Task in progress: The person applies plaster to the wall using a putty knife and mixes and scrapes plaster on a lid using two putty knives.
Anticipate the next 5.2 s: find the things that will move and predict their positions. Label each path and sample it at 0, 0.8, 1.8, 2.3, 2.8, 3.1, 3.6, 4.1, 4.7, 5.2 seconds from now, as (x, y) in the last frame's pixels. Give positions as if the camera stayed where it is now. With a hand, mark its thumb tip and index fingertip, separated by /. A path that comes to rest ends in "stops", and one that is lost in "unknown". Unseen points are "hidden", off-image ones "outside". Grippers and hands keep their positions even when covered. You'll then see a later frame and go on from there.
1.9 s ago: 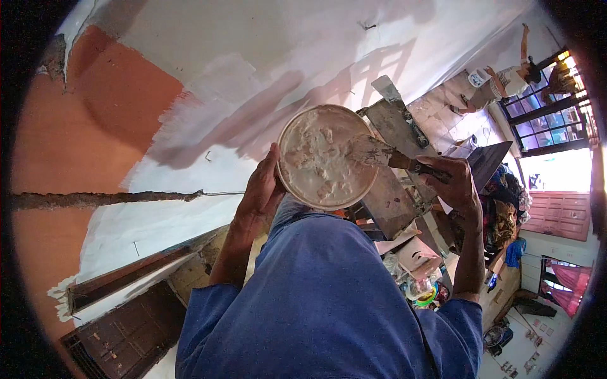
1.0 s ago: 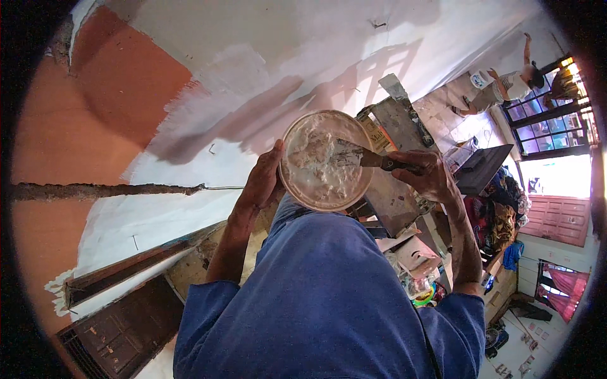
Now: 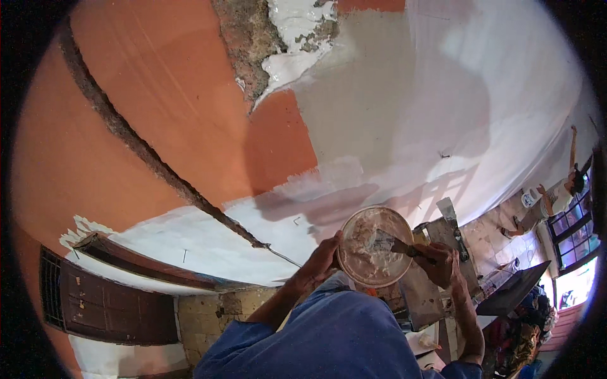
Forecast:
round plastic lid with plaster: (376, 246) (373, 250) (344, 198) (343, 196) (348, 191) (349, 192) (348, 194) (349, 194) (341, 201) (340, 203)
putty knife with black handle: (398, 245) (411, 246) (388, 16) outside outside outside (405, 23) outside (394, 66) (368, 55)
left hand: (338, 228)/(354, 242) (334, 232)/(344, 242) (269, 172)/(295, 167) (270, 169)/(297, 164) (273, 164)/(300, 160) (275, 165)/(301, 161) (276, 168)/(302, 165) (277, 169)/(302, 167) (269, 178)/(298, 172) (274, 189)/(295, 178)
right hand: (419, 259)/(417, 245) (416, 259)/(419, 241) (426, 23)/(420, 29) outside/(437, 5) outside/(429, 9) outside/(440, 14) (439, 27)/(449, 48) outside/(436, 19) (420, 86)/(416, 105) (397, 78)/(395, 96)

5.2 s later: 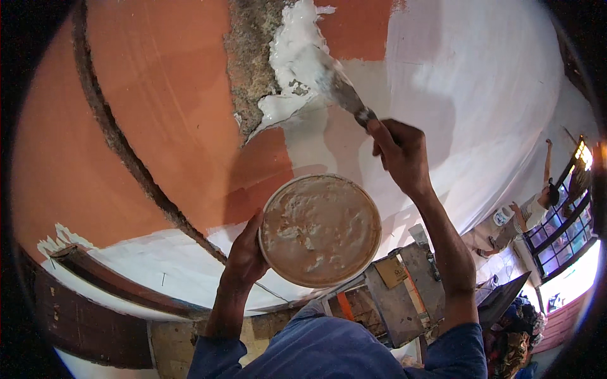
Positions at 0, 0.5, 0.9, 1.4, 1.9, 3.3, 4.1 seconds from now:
round plastic lid with plaster: (320, 230) (325, 235) (335, 239) (339, 237) (344, 236) (319, 238) (294, 199)
putty knife with black handle: (349, 99) (389, 196) (399, 259) (381, 267) (363, 266) (375, 218) (333, 102)
left hand: (260, 217)/(279, 208) (264, 220)/(287, 216) (284, 233)/(304, 233) (296, 237)/(316, 237) (306, 239)/(324, 243) (254, 230)/(272, 215) (220, 184)/(239, 172)
right hand: (373, 120)/(371, 135) (415, 212)/(414, 211) (427, 260)/(425, 248) (401, 273)/(399, 266) (381, 277)/(379, 269) (402, 240)/(395, 219) (374, 95)/(373, 104)

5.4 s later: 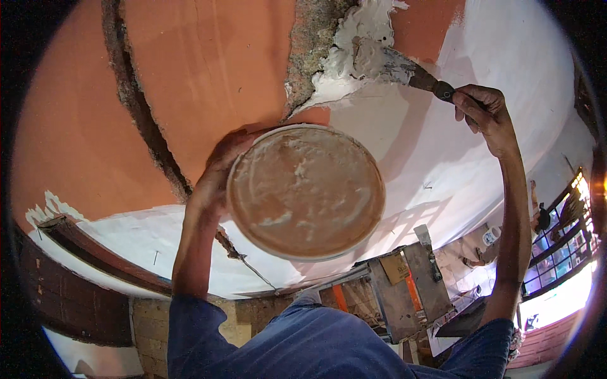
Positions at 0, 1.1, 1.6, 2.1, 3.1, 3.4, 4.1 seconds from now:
round plastic lid with plaster: (305, 191) (281, 197) (267, 202) (263, 203) (265, 203) (274, 206) (341, 222)
putty knife with black handle: (420, 79) (424, 84) (395, 84) (433, 90) (395, 94) (435, 109) (410, 208)
left hand: (248, 130)/(264, 130) (233, 133)/(245, 133) (222, 140)/(229, 138) (221, 140)/(229, 138) (228, 130)/(236, 126) (234, 137)/(242, 131) (274, 194)/(291, 191)
right hand: (456, 93)/(452, 100) (455, 102)/(449, 112) (428, 94)/(427, 107) (460, 105)/(454, 112) (435, 107)/(429, 113) (462, 126)/(456, 135) (428, 231)/(427, 215)

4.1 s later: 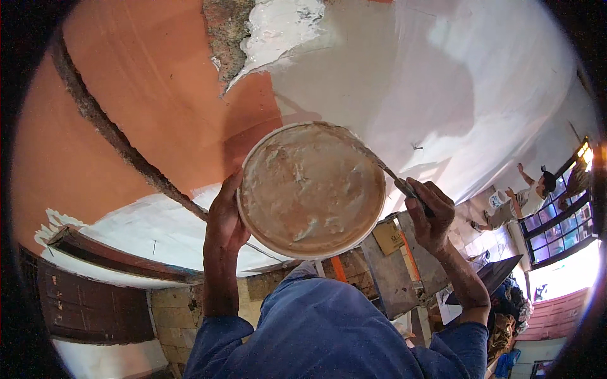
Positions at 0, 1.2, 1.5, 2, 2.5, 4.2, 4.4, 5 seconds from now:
round plastic lid with plaster: (311, 189) (394, 201) (401, 204) (403, 202) (404, 203) (375, 240) (381, 235) (403, 215)
putty knife with black handle: (387, 170) (443, 248) (433, 249) (446, 258) (426, 275) (430, 264) (433, 258) (448, 239)
left hand: (236, 168)/(257, 163) (346, 183)/(361, 184) (358, 192)/(372, 194) (361, 190)/(373, 193) (369, 200)/(380, 201) (348, 218)/(355, 203) (355, 214)/(364, 198) (380, 183)/(384, 185)
right hand: (410, 196)/(409, 177) (449, 269)/(441, 269) (439, 271)/(427, 276) (444, 277)/(436, 278) (429, 300)/(423, 297) (450, 271)/(449, 267) (452, 267)/(451, 262) (463, 251)/(462, 244)

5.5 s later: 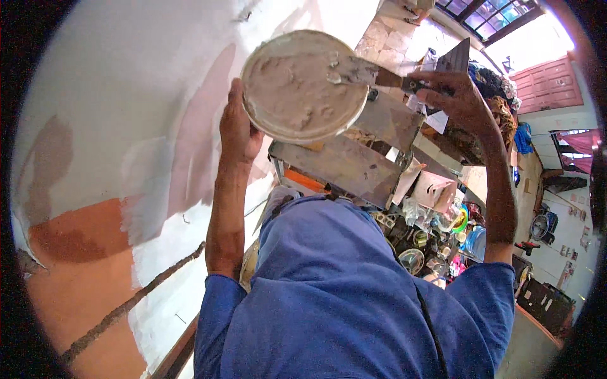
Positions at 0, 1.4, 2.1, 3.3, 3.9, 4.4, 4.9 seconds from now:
round plastic lid with plaster: (304, 86) (313, 88) (299, 82) (297, 86) (312, 105) (312, 116) (309, 114)
putty knife with black handle: (387, 78) (396, 97) (376, 111) (378, 116) (346, 103) (340, 109) (328, 110)
left hand: (234, 79)/(256, 75) (249, 80)/(272, 74) (241, 86)/(260, 78) (239, 102)/(259, 93) (249, 107)/(276, 107) (250, 111)/(279, 113) (253, 117)/(281, 119)
right hand: (419, 93)/(412, 74) (429, 109)/(421, 93) (405, 129)/(399, 113) (400, 139)/(400, 122) (375, 125)/(374, 107) (371, 127)/(369, 109) (358, 127)/(355, 107)

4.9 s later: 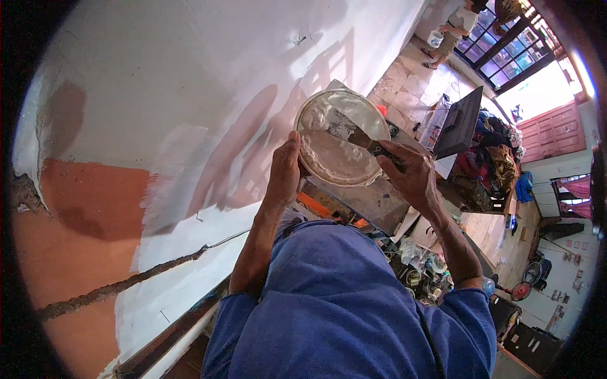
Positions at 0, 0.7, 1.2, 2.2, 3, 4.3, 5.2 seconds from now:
round plastic lid with plaster: (342, 138) (320, 153) (211, 207) (133, 226) (143, 217) (152, 221) (148, 210)
putty knife with black handle: (359, 137) (354, 142) (173, 132) (74, 51) hidden (64, 130) (59, 67)
left hand: (293, 131)/(316, 138) (253, 156)/(280, 153) (125, 226)/(147, 200) (73, 252)/(76, 219) (79, 244)/(82, 217) (89, 249)/(95, 221) (82, 235)/(87, 206)
right hand: (383, 156)/(382, 139) (376, 162)/(374, 142) (243, 123)/(204, 90) outside unknown

